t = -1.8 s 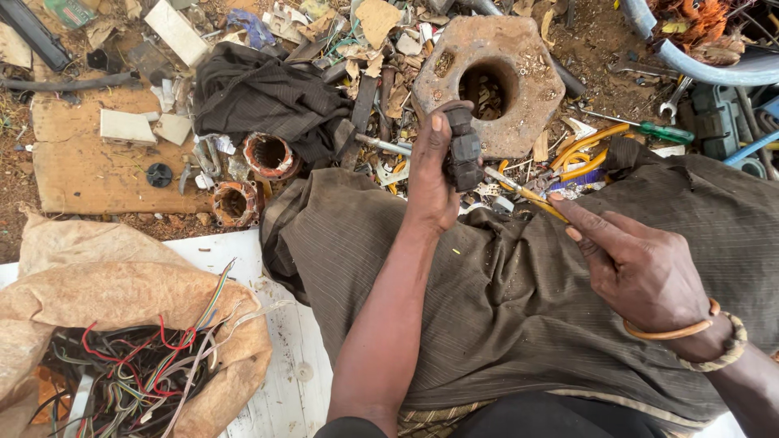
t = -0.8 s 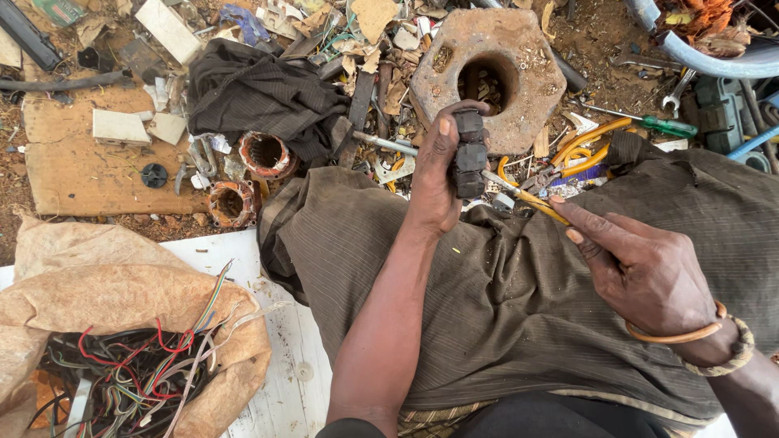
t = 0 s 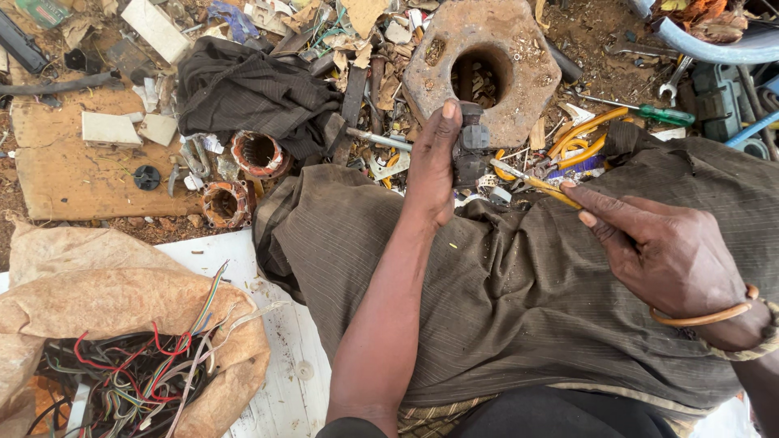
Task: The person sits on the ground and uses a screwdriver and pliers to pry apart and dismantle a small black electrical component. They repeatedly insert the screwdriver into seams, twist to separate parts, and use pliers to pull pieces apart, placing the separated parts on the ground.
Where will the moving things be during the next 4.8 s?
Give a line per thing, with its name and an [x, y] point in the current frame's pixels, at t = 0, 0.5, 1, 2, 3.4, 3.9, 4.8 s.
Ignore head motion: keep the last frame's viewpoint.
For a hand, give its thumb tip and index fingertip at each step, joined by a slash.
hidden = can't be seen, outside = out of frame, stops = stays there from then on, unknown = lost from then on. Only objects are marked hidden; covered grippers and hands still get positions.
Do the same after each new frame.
small black electrical component: [471, 144] [463, 149] [459, 154] [482, 160] [473, 154] [462, 156] [472, 160]
yellow-shafted screwdriver with green handle: [568, 200] [555, 214] [552, 203] [543, 200] [547, 207] [538, 228] [586, 222]
left hand: [447, 114]/[464, 104] [437, 114]/[473, 115] [436, 114]/[489, 121] [463, 127]/[487, 133] [444, 121]/[454, 124] [437, 118]/[442, 111] [453, 120]/[458, 118]
right hand: [590, 226]/[569, 188] [567, 234]/[555, 198] [566, 229]/[555, 192] [580, 234]/[552, 193] [579, 239]/[543, 189] [554, 264]/[539, 220] [629, 261]/[607, 227]

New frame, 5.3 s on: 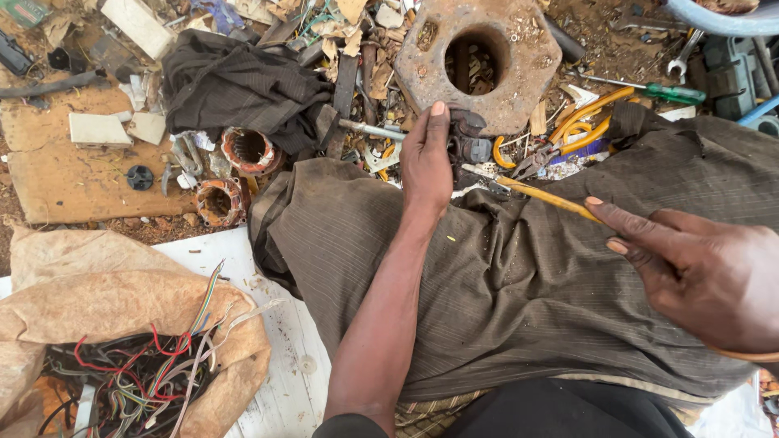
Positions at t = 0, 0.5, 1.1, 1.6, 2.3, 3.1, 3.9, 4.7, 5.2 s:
small black electrical component: [467, 145] [486, 152] [466, 146] [462, 144] [467, 148] [434, 131] [454, 128] [455, 124] [462, 133]
yellow-shafted screwdriver with green handle: [577, 208] [577, 214] [588, 207] [576, 201] [582, 200] [552, 191] [560, 188] [556, 188] [550, 178]
left hand: [438, 109]/[450, 107] [462, 120]/[463, 114] [440, 107]/[461, 106] [427, 107]/[439, 106] [438, 113]/[440, 125] [413, 92]/[446, 101] [430, 91]/[445, 87] [423, 86]/[439, 101] [425, 91]/[444, 90]
right hand: [615, 247]/[594, 202] [606, 255]/[584, 205] [623, 242]/[610, 204] [603, 242]/[589, 203] [627, 239]/[606, 206] [589, 235]/[589, 195] [601, 233]/[601, 196] [601, 228]/[592, 189] [575, 223]/[584, 188]

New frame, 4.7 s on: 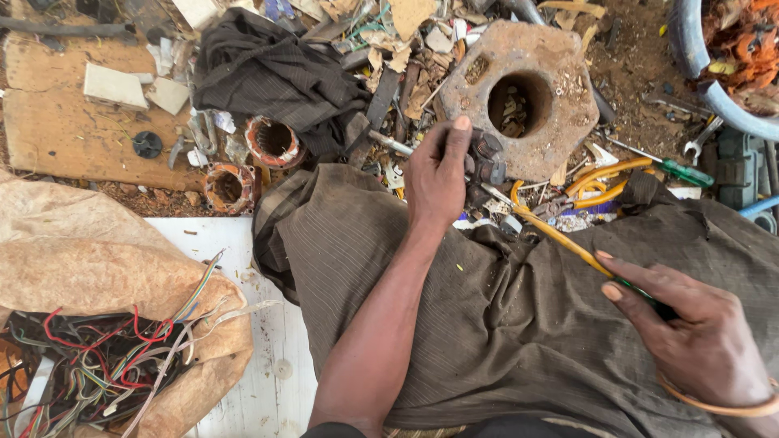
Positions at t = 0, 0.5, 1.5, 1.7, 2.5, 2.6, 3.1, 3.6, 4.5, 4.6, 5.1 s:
small black electrical component: [484, 164] [487, 172] [643, 201] [678, 209] [698, 208] [700, 209] [702, 206] [681, 190] [520, 130] stops
yellow-shafted screwdriver with green handle: [572, 247] [570, 238] [717, 125] [776, 126] outside outside outside outside [642, 158] [643, 169] [624, 212]
left hand: [464, 122]/[471, 137] [460, 126]/[475, 127] [704, 266]/[675, 188] [709, 250]/[729, 194] [722, 249]/[743, 206] [720, 247]/[747, 205] [716, 241]/[728, 191] [705, 228]/[695, 175] [527, 152]/[519, 116] [526, 153]/[519, 119] [534, 150]/[524, 118]
right hand: [610, 296]/[608, 256] [587, 286]/[601, 255] [628, 192]/[655, 173] [672, 196]/[697, 177] [685, 206]/[708, 195] [685, 203]/[701, 180] [700, 197]/[710, 169] [691, 195]/[710, 187] [636, 209]/[649, 170] [645, 217]/[664, 180] [643, 254]/[657, 226]

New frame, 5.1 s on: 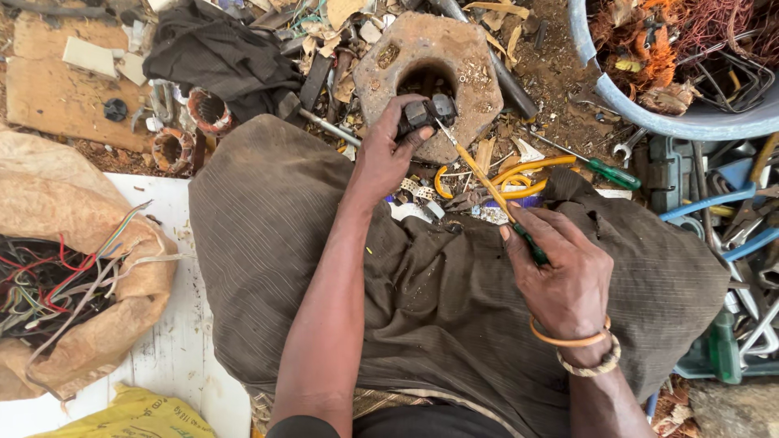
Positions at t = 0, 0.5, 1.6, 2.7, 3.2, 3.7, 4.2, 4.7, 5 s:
small black electrical component: [426, 113] [428, 112] [428, 114] [426, 117] [427, 118] [426, 115] [427, 117] [423, 122] [421, 131]
yellow-shafted screwdriver with green handle: [489, 187] [487, 184] [494, 180] [491, 177] [492, 166] [499, 156] [500, 152] [511, 175] [522, 165]
left hand: [433, 131]/[424, 101] [434, 134]/[427, 101] [432, 132]/[423, 105] [446, 142]/[426, 112] [450, 141]/[431, 112] [447, 133]/[433, 112] [447, 135]/[434, 116] [447, 140]/[429, 115] [446, 147]/[427, 128]
right hand: [506, 230]/[517, 202] [499, 224]/[504, 198] [515, 227]/[510, 195] [522, 229]/[511, 187] [536, 217]/[509, 175] [532, 195]/[515, 152] [546, 196]/[513, 142] [534, 203]/[533, 175] [555, 211]/[553, 176]

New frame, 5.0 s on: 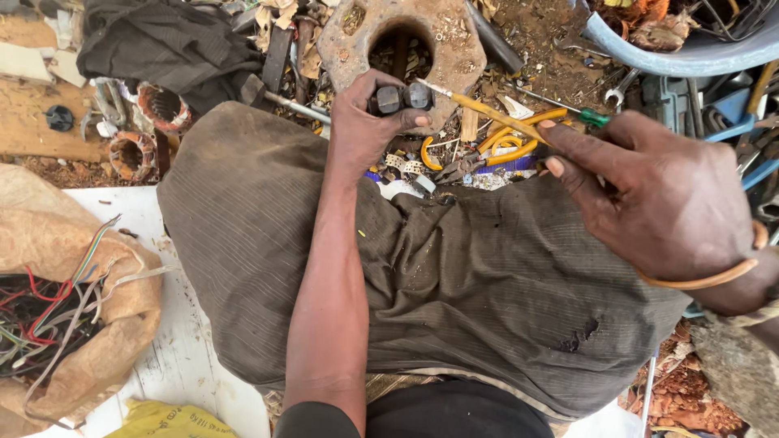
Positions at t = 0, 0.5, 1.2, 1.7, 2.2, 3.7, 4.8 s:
small black electrical component: [402, 99] [401, 97] [399, 82] [398, 85] [392, 94] [385, 98] [385, 94]
yellow-shafted screwdriver with green handle: [517, 125] [492, 105] [467, 115] [473, 148] [467, 166] [455, 180] [439, 172]
left hand: [430, 113]/[408, 95] [432, 118]/[409, 94] [427, 99]/[406, 77] [422, 97]/[402, 69] [410, 101]/[390, 74] [398, 104]/[378, 77] [399, 101]/[383, 81]
right hand: [557, 172]/[552, 133] [587, 145]/[533, 111] [515, 151]/[502, 126] [503, 200]/[496, 163] [488, 218]/[485, 182] [464, 216]/[464, 177] [450, 205]/[445, 185]

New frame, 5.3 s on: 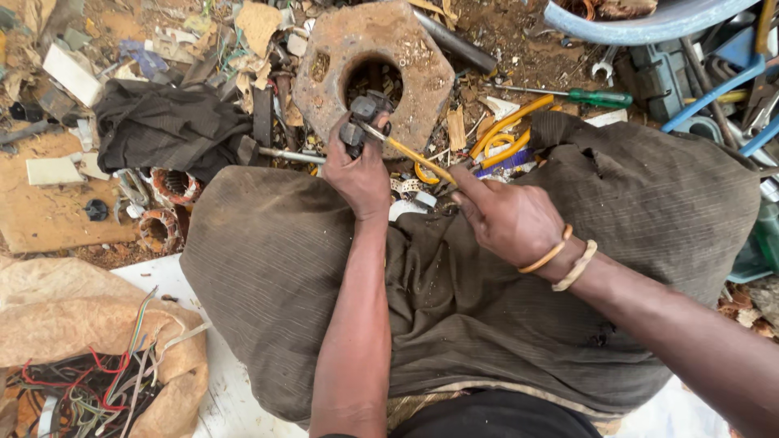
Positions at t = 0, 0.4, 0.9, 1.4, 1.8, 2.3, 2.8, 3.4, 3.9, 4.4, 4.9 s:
small black electrical component: [362, 122] [358, 119] [345, 147] [352, 145] [358, 159] [354, 142] [377, 163] [368, 158] [361, 159] [367, 162] [363, 149]
yellow-shafted screwdriver with green handle: [431, 167] [423, 165] [457, 203] [469, 200] [484, 208] [465, 195] [476, 203] [482, 225] [460, 211] [463, 210] [431, 205]
left hand: [383, 121]/[359, 109] [379, 117]/[361, 107] [361, 183]/[332, 139] [363, 193]/[347, 114] [409, 211]/[356, 108] [330, 166]/[347, 101] [320, 173]/[389, 105] [350, 195]/[376, 121] [332, 185]/[359, 108] [328, 186]/[369, 114] [325, 159]/[351, 107]
right hand: [463, 202]/[460, 170] [460, 205]/[445, 166] [502, 232]/[470, 216] [515, 244]/[499, 211] [534, 236]/[510, 232] [497, 233]/[495, 204] [499, 247]/[497, 235] [519, 263]/[510, 266] [489, 245]/[495, 221] [492, 246]/[498, 223] [454, 246]/[453, 246]

